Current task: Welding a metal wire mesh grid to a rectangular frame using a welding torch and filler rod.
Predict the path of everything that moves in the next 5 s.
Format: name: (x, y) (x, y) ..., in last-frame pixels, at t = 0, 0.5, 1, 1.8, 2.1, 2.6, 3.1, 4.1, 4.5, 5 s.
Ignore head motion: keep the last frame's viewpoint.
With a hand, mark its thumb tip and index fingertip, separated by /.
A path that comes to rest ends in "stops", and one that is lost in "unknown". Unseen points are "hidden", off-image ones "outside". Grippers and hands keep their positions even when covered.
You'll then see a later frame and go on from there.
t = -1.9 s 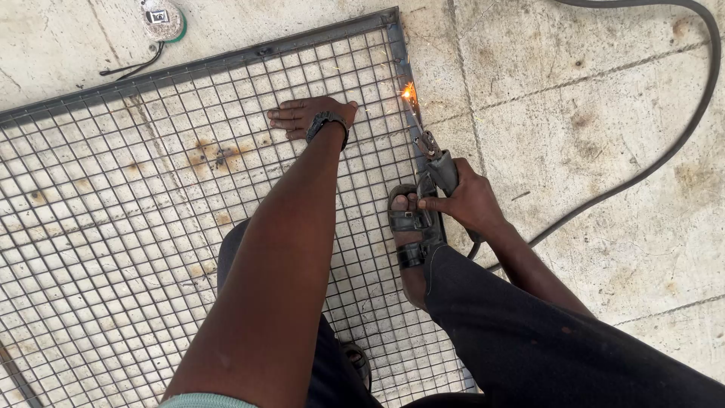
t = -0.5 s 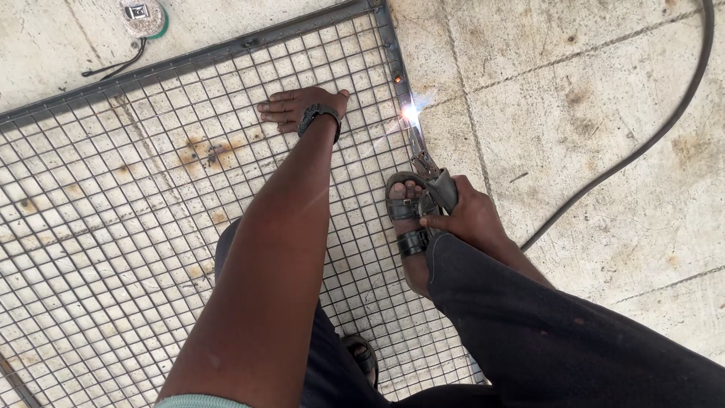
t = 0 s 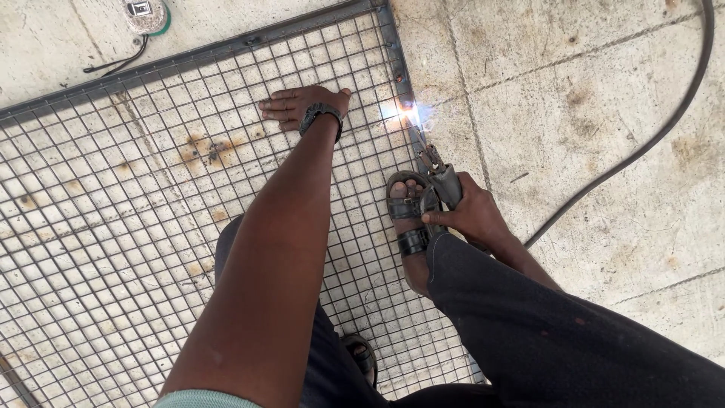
black welding electrode holder with rod and cable: (446, 186) (489, 181) (478, 175) (486, 163) (483, 160) (483, 162) (472, 160) (456, 136) (406, 137) (354, 115)
metal-handled hammer: hidden hidden hidden (278, 118) (275, 56) (276, 18) (292, 52) (270, 64) hidden hidden
left hand: (346, 91)/(270, 95) (327, 68)/(281, 84) unknown
right hand: (424, 221)/(450, 186) (452, 198)/(484, 179) (459, 192)/(486, 165) (475, 187)/(503, 149) (473, 181)/(502, 139) (472, 183)/(498, 139) (464, 180)/(489, 137) (451, 161)/(473, 110) (408, 151)/(417, 100) (333, 159)/(357, 83)

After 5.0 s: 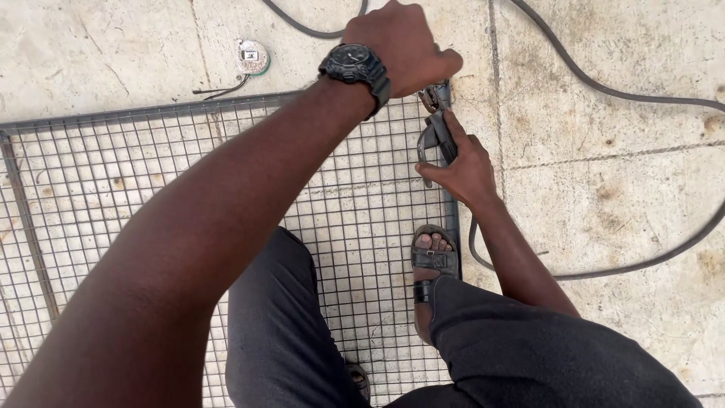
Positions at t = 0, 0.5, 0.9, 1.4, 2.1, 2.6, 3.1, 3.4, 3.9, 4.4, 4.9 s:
black welding electrode holder with rod and cable: (443, 136) (441, 134) (445, 128) (455, 122) (493, 130) (456, 37) outside (252, 50) (324, 73) (337, 91) (326, 125)
metal-handled hammer: hidden hidden hidden hidden hidden (100, 107) (142, 72) (154, 70) (174, 65) (203, 73) hidden
left hand: (449, 56)/(408, 65) (457, 54)/(418, 47) (457, 52)/(420, 48) (461, 50)/(423, 50) (431, 33)/(395, 32) (111, 92)/(90, 117) (150, 53)/(129, 83) (171, 40)/(151, 60) (179, 23)/(158, 37) (210, 32)/(184, 53) (230, 36)/(202, 64)
right hand: (418, 171)/(449, 111) (416, 170)/(445, 108) (421, 163)/(450, 102) (430, 155)/(458, 98) (469, 153)/(500, 98) (437, 87)/outside (265, 0)/outside (231, 88)/(250, 9) (302, 96)/(331, 38) (312, 118)/(343, 62) (297, 152)/(334, 96)

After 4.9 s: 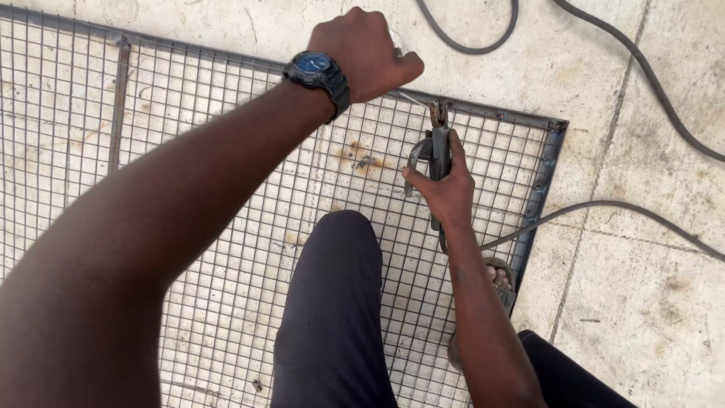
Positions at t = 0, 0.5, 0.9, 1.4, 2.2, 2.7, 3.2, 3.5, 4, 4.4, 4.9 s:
black welding electrode holder with rod and cable: (439, 156) (475, 126) (458, 138) (455, 136) (446, 130) (438, 134) (439, 126) (440, 124) (441, 117) (439, 115) (461, 121)
metal-handled hammer: hidden hidden hidden (429, 47) (378, 57) (411, 36) (441, 44) (441, 42) (440, 34) (439, 33) (427, 27)
left hand: (415, 56)/(372, 66) (408, 48)/(379, 38) (417, 47)/(387, 41) (441, 54)/(402, 50) (421, 22)/(392, 19) (432, 39)/(399, 28) (456, 52)/(420, 34) (457, 48)/(422, 36) (455, 37)/(418, 37) (455, 35)/(417, 37) (445, 28)/(406, 29)
right hand: (405, 170)/(455, 133) (437, 135)/(489, 101) (423, 148)/(474, 116) (418, 149)/(467, 118) (410, 143)/(458, 111) (405, 149)/(450, 114) (403, 146)/(449, 108) (406, 146)/(450, 106) (406, 140)/(447, 98) (406, 137)/(448, 97) (423, 142)/(469, 96)

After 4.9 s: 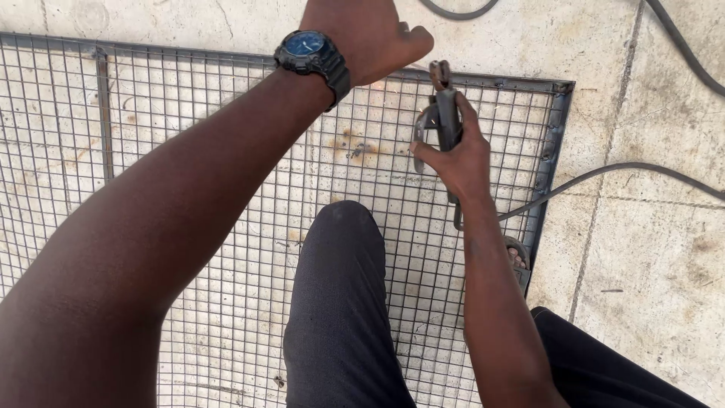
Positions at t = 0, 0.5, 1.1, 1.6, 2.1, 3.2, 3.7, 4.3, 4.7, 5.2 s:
black welding electrode holder with rod and cable: (447, 122) (448, 120) (439, 113) (408, 123) (403, 118) (376, 114) (375, 112) (377, 109) (376, 106) (384, 100)
metal-handled hammer: (402, 29) (373, 26) (383, 40) (281, 67) (291, 71) hidden hidden hidden hidden (284, 68)
left hand: (421, 29)/(382, 32) (391, 28)/(358, 30) (398, 40)/(363, 48) (299, 23)/(277, 24) (315, 18)/(286, 29) (346, 9)/(310, 19) (344, 10)/(307, 25) (351, 7)/(316, 18) (351, 2)/(318, 18) (305, 2)/(281, 20)
right hand: (409, 146)/(455, 96) (413, 137)/(464, 96) (445, 92)/(454, 84) (380, 137)/(419, 100) (371, 136)/(409, 96) (351, 146)/(384, 92) (350, 143)/(383, 89) (351, 140)/(383, 89) (350, 136)/(382, 85) (357, 128)/(389, 79)

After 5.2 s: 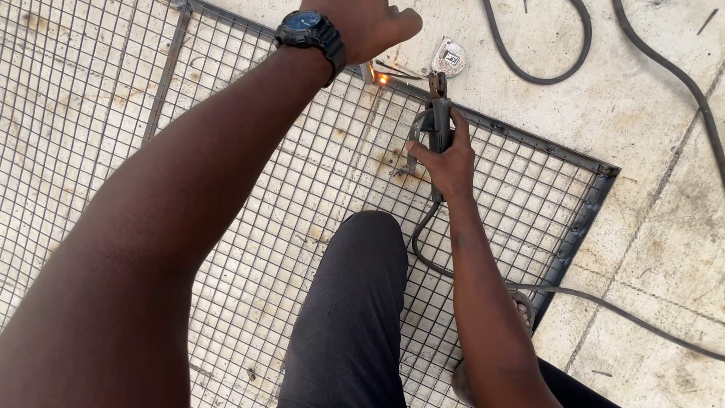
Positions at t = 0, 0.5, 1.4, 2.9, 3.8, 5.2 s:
black welding electrode holder with rod and cable: (439, 128) (435, 134) (441, 137) (416, 109) (418, 103) hidden
metal-handled hammer: (366, 68) (367, 71) (335, 42) (354, 51) (350, 46) (253, 225)
left hand: (412, 17)/(380, 24) (407, 18)/(374, 26) outside/(353, 5) outside/(389, 8) outside (246, 243)/(243, 235)
right hand: (407, 145)/(449, 110) (404, 147)/(444, 118) (414, 157)/(454, 120) (389, 138)/(430, 89) (392, 135)/(430, 87) unknown

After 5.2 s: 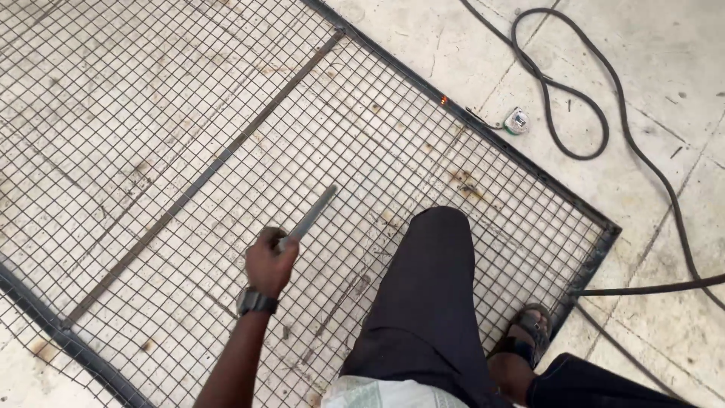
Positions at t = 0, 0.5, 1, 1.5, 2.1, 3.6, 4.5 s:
black welding electrode holder with rod and cable: hidden hidden (473, 10) (467, 74) (401, 72) stops
metal-handled hammer: (301, 227) (206, 230) (134, 209) (94, 272) (184, 118) (393, 187) (384, 123)
left hand: (294, 239)/(284, 236) (192, 226)/(186, 240) (118, 189)/(117, 217) (80, 260)/(62, 289) (159, 87)/(154, 110) (179, 101)/(168, 92) (308, 102)/(321, 38)

